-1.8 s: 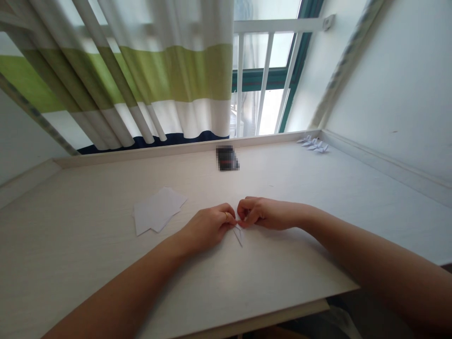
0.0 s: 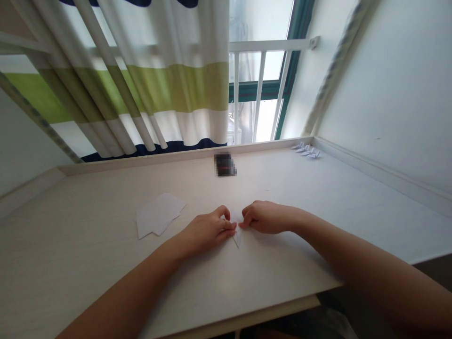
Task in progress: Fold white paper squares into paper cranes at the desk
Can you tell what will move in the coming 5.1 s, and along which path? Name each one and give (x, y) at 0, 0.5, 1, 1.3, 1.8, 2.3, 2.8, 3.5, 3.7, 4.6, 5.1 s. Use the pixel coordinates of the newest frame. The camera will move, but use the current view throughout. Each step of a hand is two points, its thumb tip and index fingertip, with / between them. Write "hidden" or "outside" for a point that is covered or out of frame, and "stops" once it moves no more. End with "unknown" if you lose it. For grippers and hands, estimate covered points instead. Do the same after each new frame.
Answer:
partly folded white paper crane: (237, 232) (233, 231) (233, 228) (234, 220) (235, 222) (234, 220) (226, 212) (230, 213) (233, 213) (228, 201) (229, 202)
left hand: (233, 232)/(235, 233) (231, 229)/(233, 226) (231, 225)/(231, 222) (235, 220)/(228, 211) (233, 216)/(230, 212) (231, 212)/(220, 200) (225, 205)/(216, 194) (230, 214)/(221, 195) (236, 222)/(226, 200) (230, 208)/(220, 200) (229, 210)/(222, 203)
right hand: (248, 224)/(246, 232) (245, 226)/(240, 228) (237, 218)/(235, 222) (236, 208)/(236, 213) (232, 212)/(238, 209) (232, 210)/(236, 205) (233, 209)/(232, 202) (239, 206)/(228, 202) (236, 203)/(233, 200) (238, 206)/(235, 189) (240, 202)/(237, 191)

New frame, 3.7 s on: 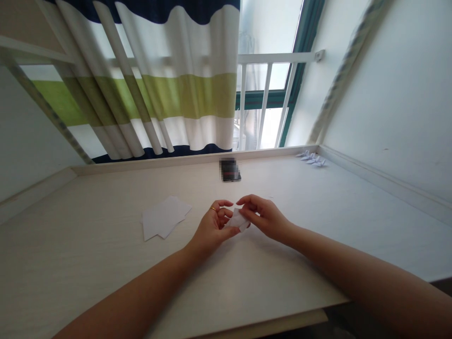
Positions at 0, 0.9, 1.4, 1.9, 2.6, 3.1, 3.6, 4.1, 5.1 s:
partly folded white paper crane: (238, 219) (234, 207) (235, 208) (236, 209) (235, 207) (232, 204) (233, 207) stops
left hand: (241, 228)/(232, 205) (236, 214)/(226, 206) (235, 215)/(227, 209) (236, 216)/(229, 212) (234, 214)/(229, 214) (231, 211)/(219, 205) (236, 213)/(224, 199) (235, 214)/(226, 199) (228, 208)/(221, 197)
right hand: (242, 209)/(238, 206) (244, 212)/(241, 195) (245, 208)/(243, 197) (246, 206)/(242, 200) (244, 214)/(241, 213) (241, 219)/(229, 214) (241, 218)/(230, 215) (239, 223)/(230, 221) (239, 224)/(230, 221)

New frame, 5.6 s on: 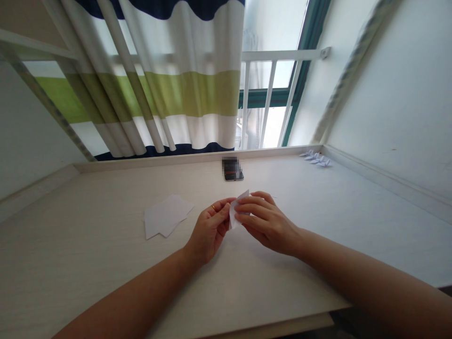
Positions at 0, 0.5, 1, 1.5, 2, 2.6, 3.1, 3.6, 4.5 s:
partly folded white paper crane: (236, 208) (239, 220) (241, 223) (231, 207) (225, 205) (225, 205) (235, 212) stops
left hand: (230, 203)/(235, 198) (239, 216)/(241, 213) (243, 222)/(239, 220) (231, 201)/(225, 208) (223, 198)/(220, 202) (222, 198)/(217, 200) (235, 208)/(230, 207) unknown
right hand: (244, 222)/(235, 219) (249, 225)/(241, 231) (253, 235)/(246, 238) (240, 223)/(240, 220) (240, 214)/(239, 217) (239, 217)/(241, 218) (236, 220)/(238, 230) (235, 224)/(239, 234) (235, 231)/(241, 235)

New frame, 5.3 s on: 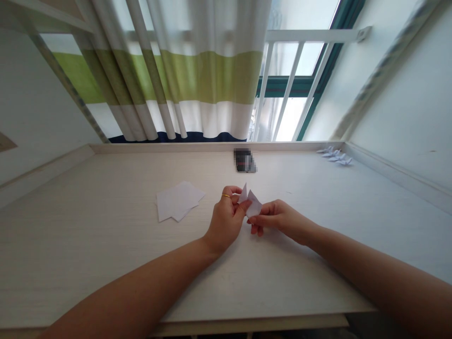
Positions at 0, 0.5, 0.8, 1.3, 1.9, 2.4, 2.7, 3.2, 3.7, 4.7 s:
right hand: (249, 220)/(251, 227) (248, 221)/(254, 231) (249, 222)/(253, 231) (249, 225)/(255, 232) (249, 216)/(252, 226) (249, 220)/(254, 227) (251, 220)/(254, 227) (254, 212)/(260, 221) (260, 203)/(266, 213) (247, 215)/(242, 199)

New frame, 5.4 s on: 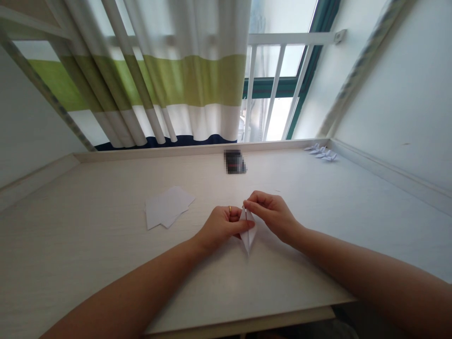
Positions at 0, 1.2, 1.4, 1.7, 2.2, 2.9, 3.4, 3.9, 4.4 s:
partly folded white paper crane: (247, 229) (234, 204) (231, 202) (230, 202) (228, 200) (226, 197) (227, 201) (227, 201) (229, 204)
left hand: (255, 221)/(252, 223) (234, 196)/(233, 198) (231, 195)/(231, 196) (230, 195)/(229, 196) (226, 192)/(223, 193) (222, 190)/(219, 190) (224, 191)/(221, 193) (225, 192)/(222, 194) (227, 189)/(227, 195)
right hand: (245, 202)/(250, 211) (240, 205)/(243, 218) (236, 209)/(237, 219) (236, 208)/(238, 220) (239, 208)/(237, 211) (243, 199)/(238, 206) (241, 207)/(239, 216) (240, 211)/(240, 218) (240, 218)/(245, 226)

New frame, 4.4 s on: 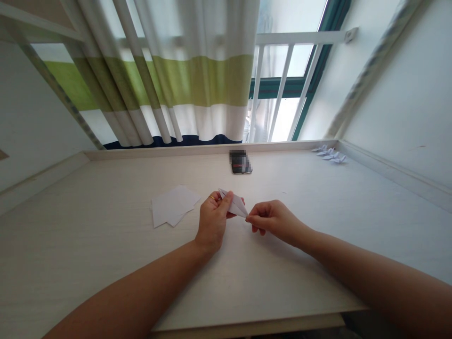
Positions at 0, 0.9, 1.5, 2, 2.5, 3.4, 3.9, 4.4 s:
partly folded white paper crane: (235, 204) (244, 212) (240, 207) (234, 202) (236, 205) (241, 207) (242, 208) (247, 208)
left hand: (233, 190)/(233, 196) (245, 198)/(242, 204) (237, 193)/(237, 199) (232, 190)/(232, 195) (233, 193)/(236, 197) (243, 195)/(243, 200) (230, 189)/(238, 196) (245, 198)/(246, 202)
right hand: (246, 219)/(251, 227) (246, 210)/(253, 219) (247, 211)/(255, 221) (245, 208)/(252, 221) (246, 213)/(253, 221) (245, 206)/(250, 216) (246, 210)/(252, 220) (248, 205)/(257, 217)

